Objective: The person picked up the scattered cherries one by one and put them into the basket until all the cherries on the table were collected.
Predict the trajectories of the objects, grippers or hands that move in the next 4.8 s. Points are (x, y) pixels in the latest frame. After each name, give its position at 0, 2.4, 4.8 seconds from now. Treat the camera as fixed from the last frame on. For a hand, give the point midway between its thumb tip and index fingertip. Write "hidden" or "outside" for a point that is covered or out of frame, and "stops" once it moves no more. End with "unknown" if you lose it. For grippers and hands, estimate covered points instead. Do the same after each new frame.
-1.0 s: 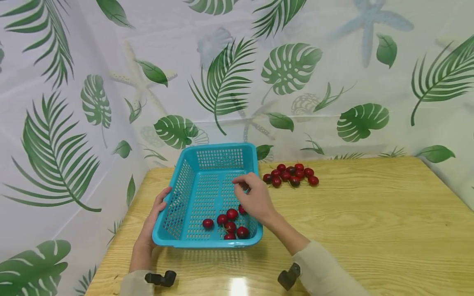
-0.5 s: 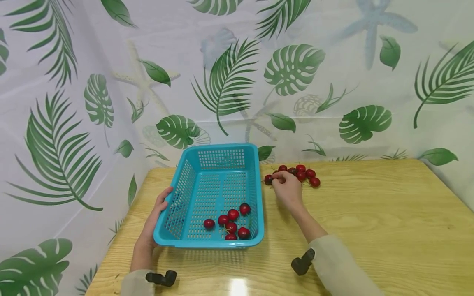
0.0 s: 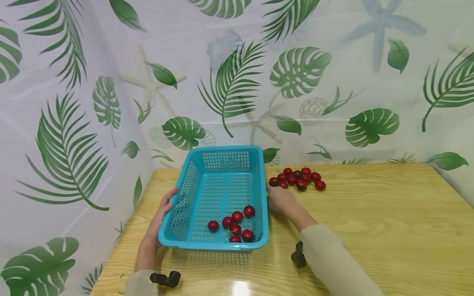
red cherry: (273, 182) (283, 186) (220, 226)
right hand: (271, 187) (296, 195) (242, 220)

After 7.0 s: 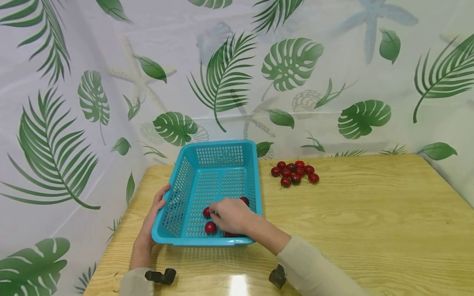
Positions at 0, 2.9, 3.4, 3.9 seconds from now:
red cherry: (285, 182) (285, 181) (278, 172) (270, 161)
right hand: (221, 210) (293, 186) (296, 177) (279, 169)

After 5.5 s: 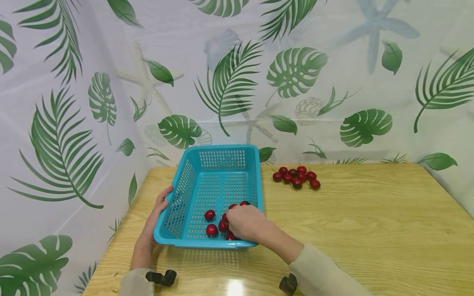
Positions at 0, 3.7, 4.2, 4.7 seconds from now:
right hand: (242, 219) (322, 187) (307, 185) (306, 190)

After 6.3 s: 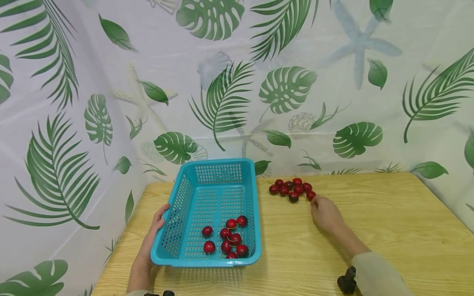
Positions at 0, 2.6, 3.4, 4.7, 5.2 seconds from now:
red cherry: (311, 196) (244, 197) (201, 233) (202, 245) (203, 246)
right hand: (313, 200) (260, 198) (226, 224) (222, 236) (221, 237)

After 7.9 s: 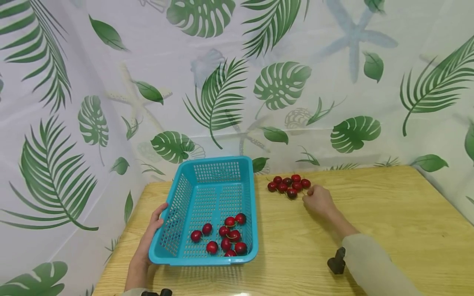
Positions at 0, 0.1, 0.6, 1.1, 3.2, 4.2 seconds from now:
red cherry: (297, 187) (297, 187) (297, 187) hidden (212, 244) (218, 244)
right hand: (308, 193) (307, 193) (309, 195) (314, 197) (238, 235) (241, 240)

